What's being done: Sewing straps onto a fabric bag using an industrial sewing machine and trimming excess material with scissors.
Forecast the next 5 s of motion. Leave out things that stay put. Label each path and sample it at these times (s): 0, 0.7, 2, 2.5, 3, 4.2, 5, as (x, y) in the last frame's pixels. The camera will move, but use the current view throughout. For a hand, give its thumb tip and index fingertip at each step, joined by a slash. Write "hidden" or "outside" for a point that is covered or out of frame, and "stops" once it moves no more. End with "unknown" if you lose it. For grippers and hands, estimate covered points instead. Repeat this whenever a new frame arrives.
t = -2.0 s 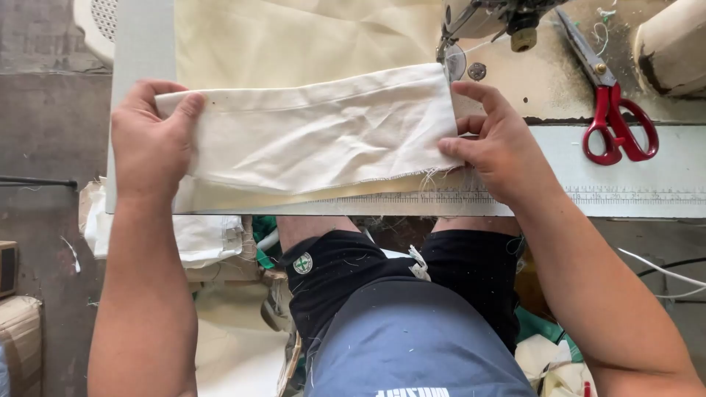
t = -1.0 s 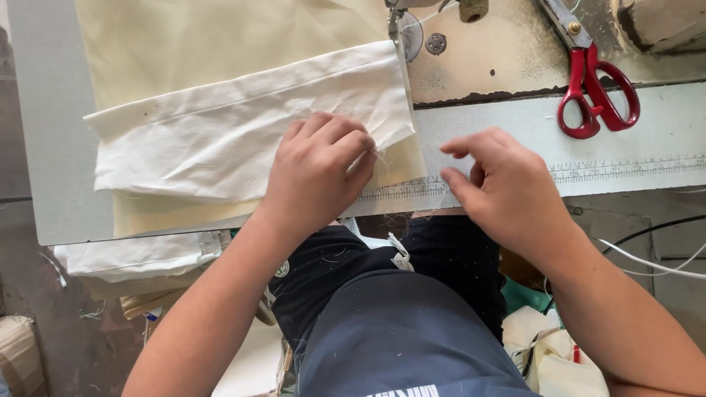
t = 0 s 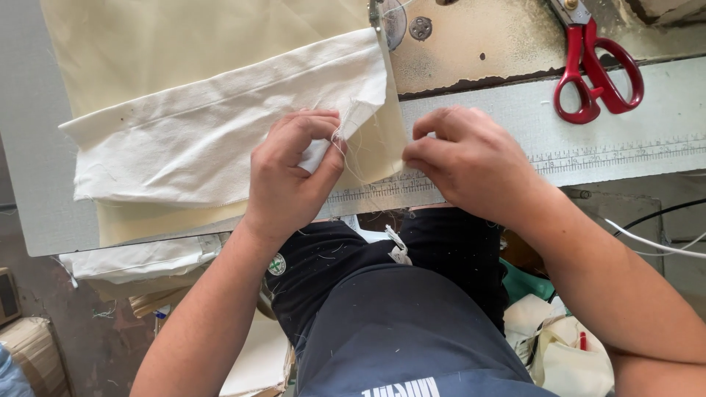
white fabric pocket panel: (226, 124) (238, 133) (235, 139) (235, 136) (231, 134) (221, 94) (217, 94)
beige fabric bag with green strap: (210, 39) (216, 44) (203, 42) (203, 26) (199, 11) outside outside
left hand: (338, 141)/(339, 142) (366, 160)/(356, 176) (355, 70)/(350, 49) (355, 63)/(358, 27) (385, 119)/(376, 63) (382, 119)/(372, 51) (379, 136)/(370, 52)
right hand: (406, 161)/(408, 152) (432, 156)/(415, 137) (422, 174)/(397, 172) (425, 174)/(395, 174) (390, 167)/(397, 160) (452, 107)/(451, 82) (407, 159)/(387, 145)

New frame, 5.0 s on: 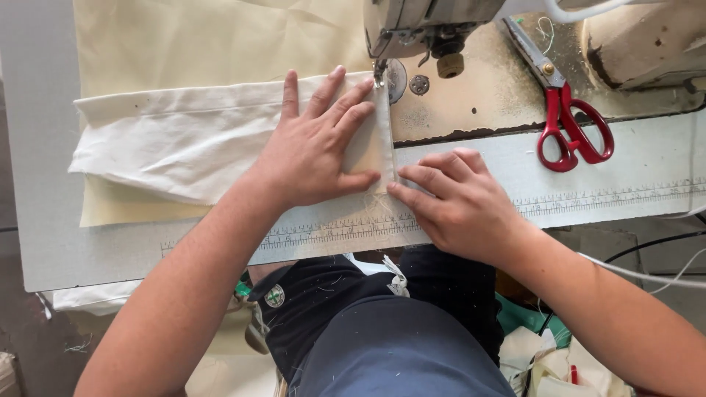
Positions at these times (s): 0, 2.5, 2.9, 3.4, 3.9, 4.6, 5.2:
white fabric pocket panel: (234, 138) (216, 53) (310, 207) (344, 198) (344, 213) (342, 203) (331, 195)
beige fabric bag with green strap: (226, 46) outside (211, 203) (243, 190) (245, 213) (248, 192) (244, 206)
left hand: (382, 178)/(373, 102) (322, 7)/outside (249, 112)/(216, 56) (176, 145)/(97, 99) (109, 299)/(104, 297) (274, 248)/(240, 217) (255, 186)/(185, 139)
right hand: (408, 201)/(390, 187) (584, 292)/(561, 225) (423, 236)/(406, 196) (484, 287)/(461, 296) (398, 296)/(382, 282) (388, 299)/(375, 289) (379, 299)/(366, 292)

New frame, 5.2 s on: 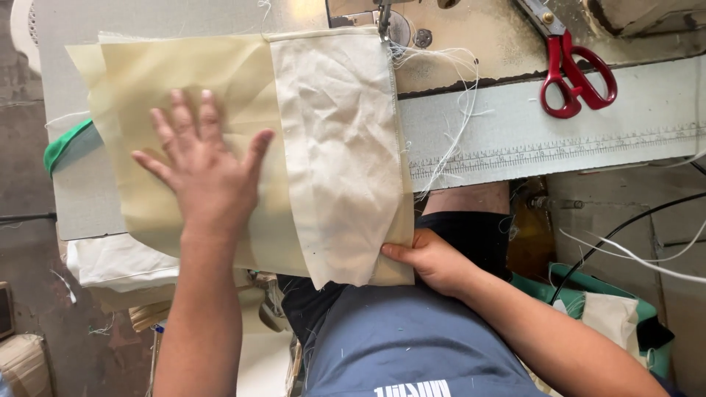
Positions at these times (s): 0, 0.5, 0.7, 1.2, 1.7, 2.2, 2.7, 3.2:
beige fabric bag with green strap: (254, 154) (244, 161) (239, 167) (247, 166) (247, 153) (261, 161) (242, 146) (244, 146)
left hand: (263, 127)/(198, 88) (44, 225)/(92, 199) (45, 239)/(50, 232) (137, 182)/(109, 177) (126, 152)/(82, 135) (126, 58)/(95, 17) (327, 132)/(328, 119) (376, 206)/(364, 213)

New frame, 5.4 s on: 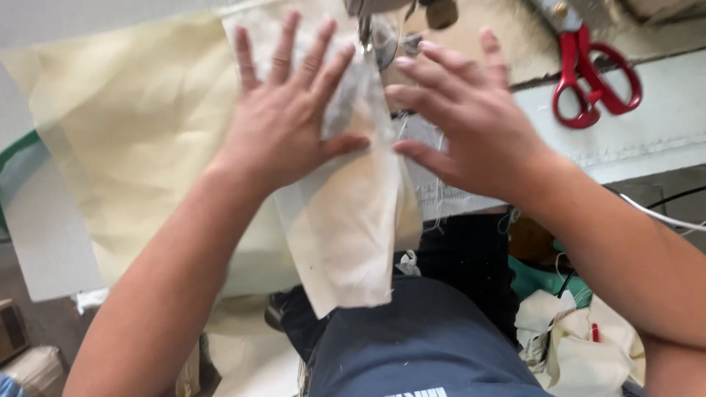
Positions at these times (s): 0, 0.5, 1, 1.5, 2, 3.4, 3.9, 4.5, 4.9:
white fabric pocket panel: (329, 163) (336, 163) (337, 163) (335, 162) (336, 169) (331, 149) (316, 101) (333, 120) (329, 122)
beige fabric bag with green strap: (210, 154) (235, 167) (241, 176) (231, 182) (235, 189) (216, 159) (212, 110) (222, 148) (223, 152)
left hand: (358, 137)/(334, 48) (33, 308)/(68, 243) unknown
right hand: (399, 159)/(394, 107) (411, 261)/(398, 247) (404, 262)/(393, 250) (398, 261)/(384, 250) (404, 266)/(384, 257) (399, 212)/(396, 170) (389, 167)/(382, 120) (440, 225)/(438, 211) (424, 227)/(420, 226)

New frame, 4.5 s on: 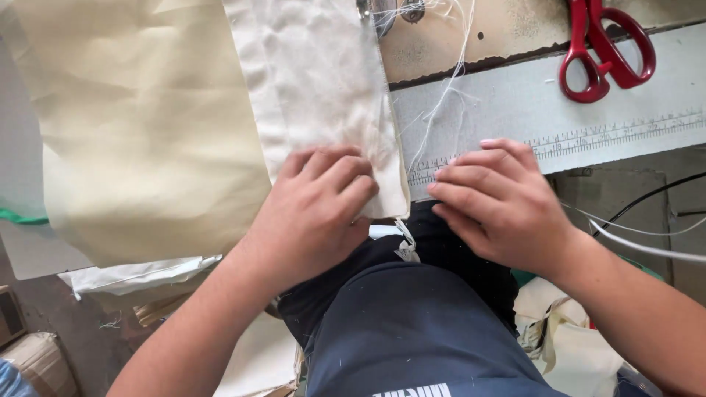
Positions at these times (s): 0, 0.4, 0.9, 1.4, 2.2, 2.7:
white fabric pocket panel: (320, 88) (315, 89) (308, 63) (299, 10) (295, 19) outside
beige fabric bag with green strap: (199, 116) (199, 120) (190, 88) (177, 39) (175, 45) (169, 24)
left hand: (361, 208)/(366, 194) (376, 209)/(366, 202) (391, 172)/(373, 98) (382, 130)/(364, 53) (379, 118)/(357, 44) (374, 122)/(357, 37)
right hand: (433, 203)/(431, 188) (417, 205)/(412, 204) (407, 227)/(413, 209) (399, 183)/(400, 158) (386, 165)/(390, 131) (400, 144)/(378, 125)

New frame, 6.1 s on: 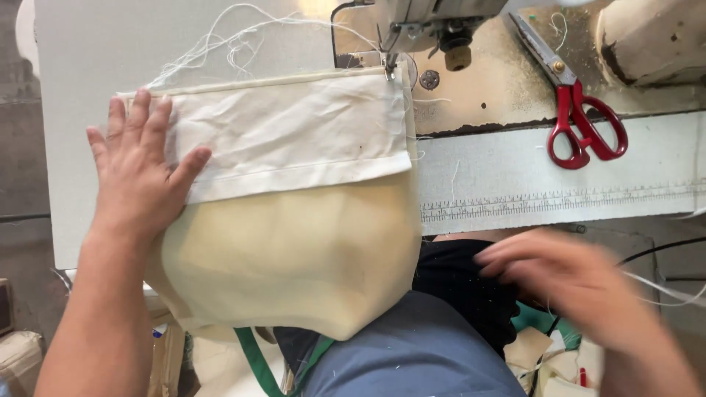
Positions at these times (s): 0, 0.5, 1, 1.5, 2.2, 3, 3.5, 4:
white fabric pocket panel: (276, 135) (260, 131) (258, 129) (254, 108) (239, 47) (238, 25) (226, 34) (177, 104)
beige fabric bag with green strap: (287, 221) (277, 213) (267, 203) (262, 186) (259, 143) (253, 124) (257, 132) (234, 186)
left hand: (211, 150)/(177, 102) (356, 123)/(342, 66) (392, 156)/(383, 97) (397, 137)/(382, 73) (386, 70)/(376, 2) (393, 78)/(377, 10) (367, 44)/outside (280, 68)/(254, 13)
right hand: (525, 261)/(504, 244) (389, 264)/(382, 258) (506, 218)/(492, 213) (669, 93)/outside (661, 100)/outside unknown

